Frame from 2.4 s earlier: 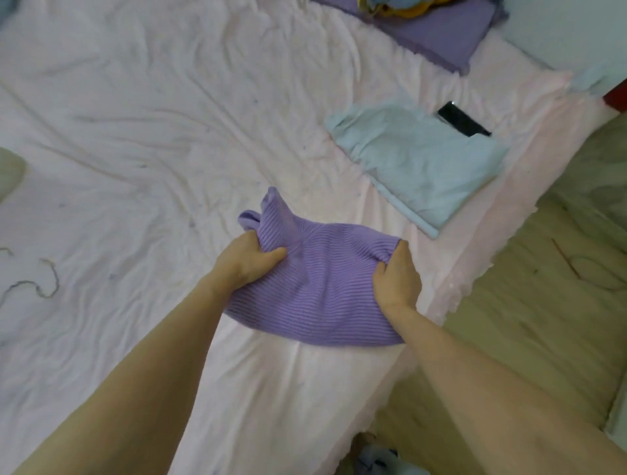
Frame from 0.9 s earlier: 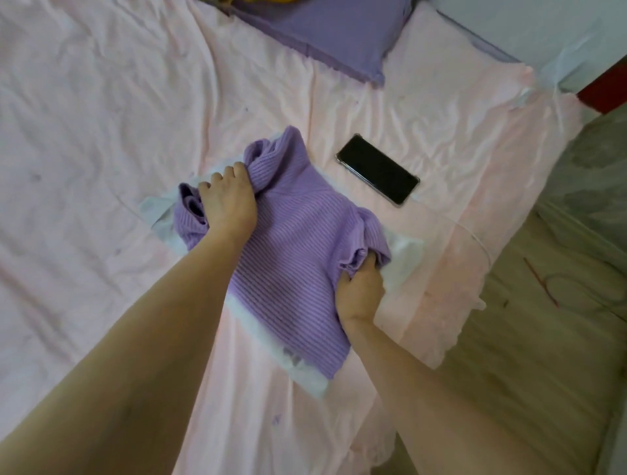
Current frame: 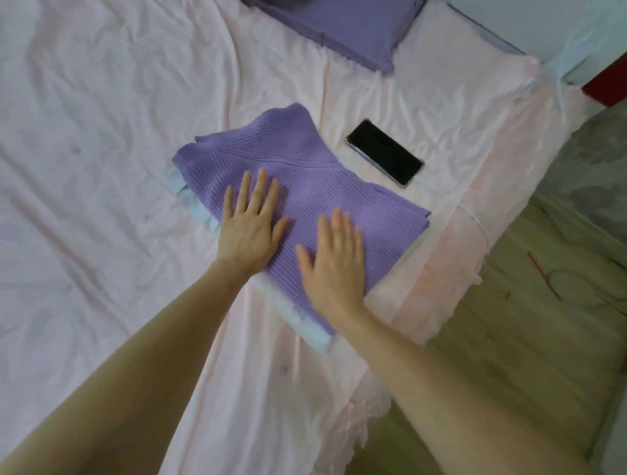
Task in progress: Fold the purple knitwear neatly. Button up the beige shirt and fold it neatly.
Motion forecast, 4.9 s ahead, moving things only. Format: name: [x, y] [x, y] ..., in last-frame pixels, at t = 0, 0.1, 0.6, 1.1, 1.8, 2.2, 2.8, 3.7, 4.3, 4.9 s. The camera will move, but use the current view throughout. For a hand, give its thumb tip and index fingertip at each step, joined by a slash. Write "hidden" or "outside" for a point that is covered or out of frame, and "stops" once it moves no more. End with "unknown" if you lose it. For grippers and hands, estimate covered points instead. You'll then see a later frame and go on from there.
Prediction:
left hand: [291, 216]/[275, 182] [274, 221]/[254, 187] [122, 318]/[119, 299] unknown
right hand: [304, 243]/[327, 218] [277, 281]/[295, 251] [226, 321]/[238, 307] unknown

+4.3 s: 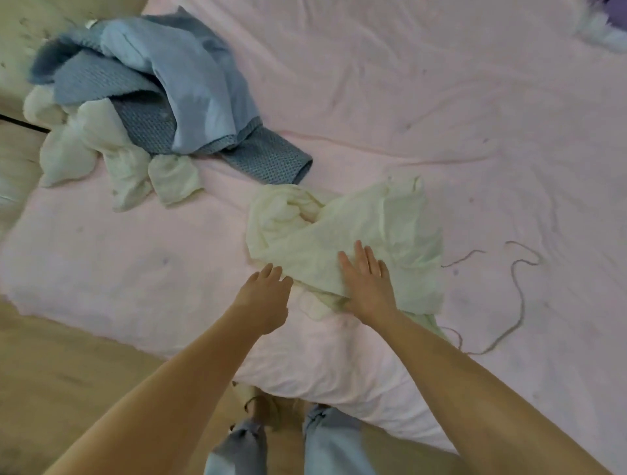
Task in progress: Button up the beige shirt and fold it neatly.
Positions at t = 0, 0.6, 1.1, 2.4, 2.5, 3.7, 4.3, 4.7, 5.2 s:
beige button-up shirt: [353, 240] [334, 267] [405, 165] [372, 198] [369, 210] [413, 310] [360, 322] [368, 280] [363, 289]
left hand: [289, 299]/[290, 270] [323, 268]/[328, 205] outside outside outside unknown
right hand: [350, 293]/[345, 250] [356, 209]/[342, 219] outside outside [595, 72]/outside unknown

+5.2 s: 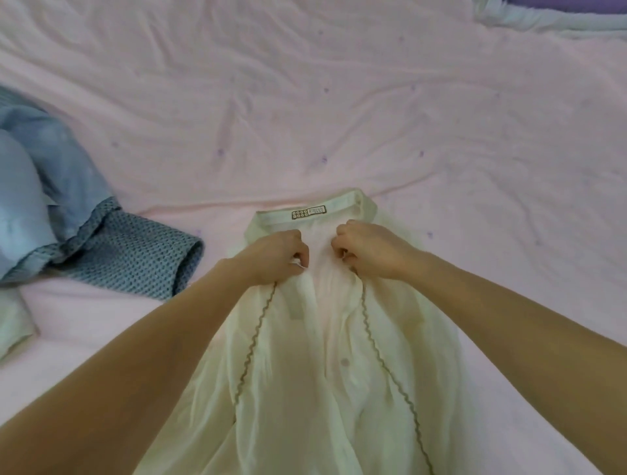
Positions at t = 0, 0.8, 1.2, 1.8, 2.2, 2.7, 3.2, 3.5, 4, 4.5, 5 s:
left hand: [302, 266]/[306, 265] [304, 263]/[301, 266] [302, 273]/[301, 270] [309, 258]/[310, 260] [304, 259]/[304, 258] [304, 258]/[303, 257] [306, 264]/[306, 257] [307, 258]/[309, 254] [302, 260]/[302, 254] [314, 269]/[314, 269] [252, 237]/[250, 241]
right hand: [347, 253]/[337, 250] [331, 271]/[328, 267] [328, 266]/[326, 266] [317, 258]/[313, 260] [317, 255]/[313, 259] [315, 255]/[312, 257] [313, 259]/[308, 259] [309, 257]/[309, 263] [315, 256]/[324, 242] [315, 261]/[320, 250] [369, 227]/[376, 225]

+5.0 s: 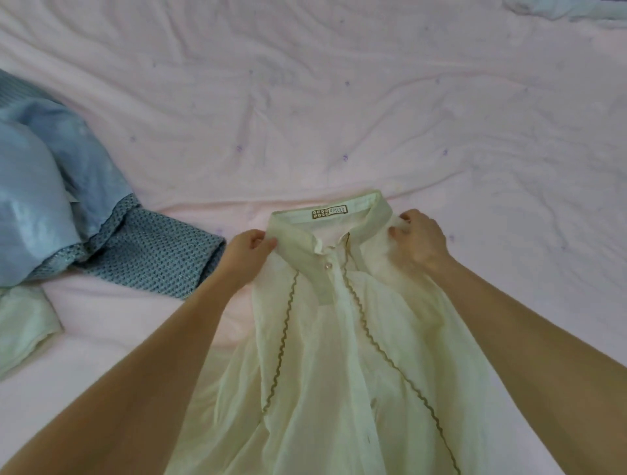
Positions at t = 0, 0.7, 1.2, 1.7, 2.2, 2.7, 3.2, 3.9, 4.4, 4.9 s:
beige button-up shirt: [348, 397] outside hidden hidden hidden hidden outside [422, 422] [407, 387] [421, 438]
left hand: [274, 237]/[271, 240] [275, 195]/[174, 219] unknown
right hand: [393, 229]/[399, 226] [605, 204]/outside unknown

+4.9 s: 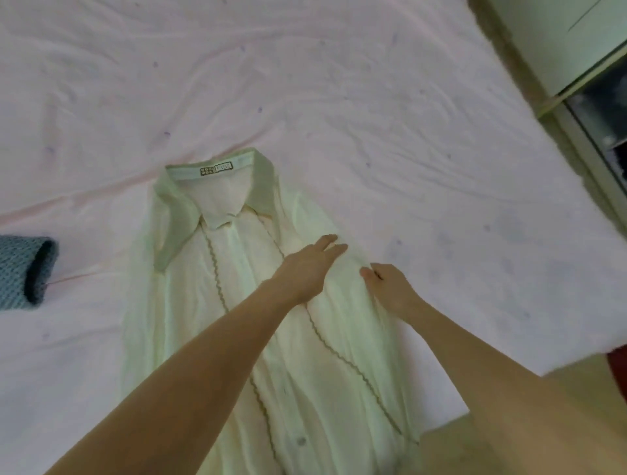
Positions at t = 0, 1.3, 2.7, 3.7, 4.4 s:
beige button-up shirt: [269, 343] [317, 333] [231, 414] [235, 406] [258, 454]
left hand: [317, 267]/[345, 239] [399, 234]/[405, 238] outside/[114, 473] outside outside
right hand: [363, 271]/[366, 289] [470, 269]/[469, 263] outside/[94, 440] [197, 456]/[192, 455] outside

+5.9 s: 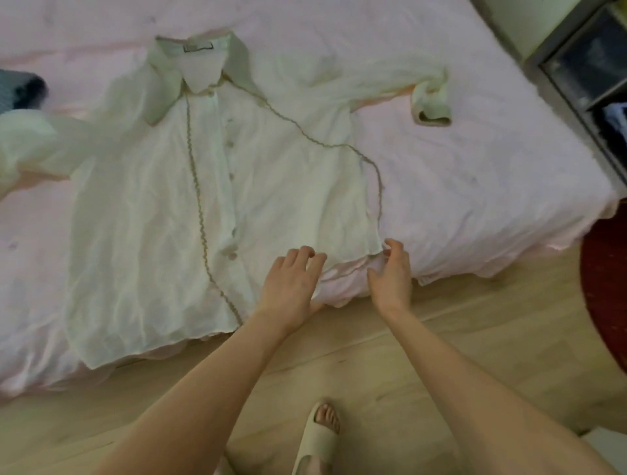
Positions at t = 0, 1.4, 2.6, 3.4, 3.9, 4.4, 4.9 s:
beige button-up shirt: [227, 196] [253, 187] [248, 181] [251, 174] [254, 183] [253, 192] [243, 201]
left hand: [316, 310]/[315, 268] [371, 262]/[373, 244] [338, 216]/[336, 229] [362, 204]/[366, 216] [360, 254]/[358, 243] [218, 294]/[218, 280] [205, 325]/[225, 294]
right hand: [371, 270]/[383, 245] [401, 236]/[406, 243] [389, 136]/[392, 134] [360, 181]/[371, 191] [429, 239]/[426, 234] [293, 280]/[300, 273] [268, 294]/[271, 299]

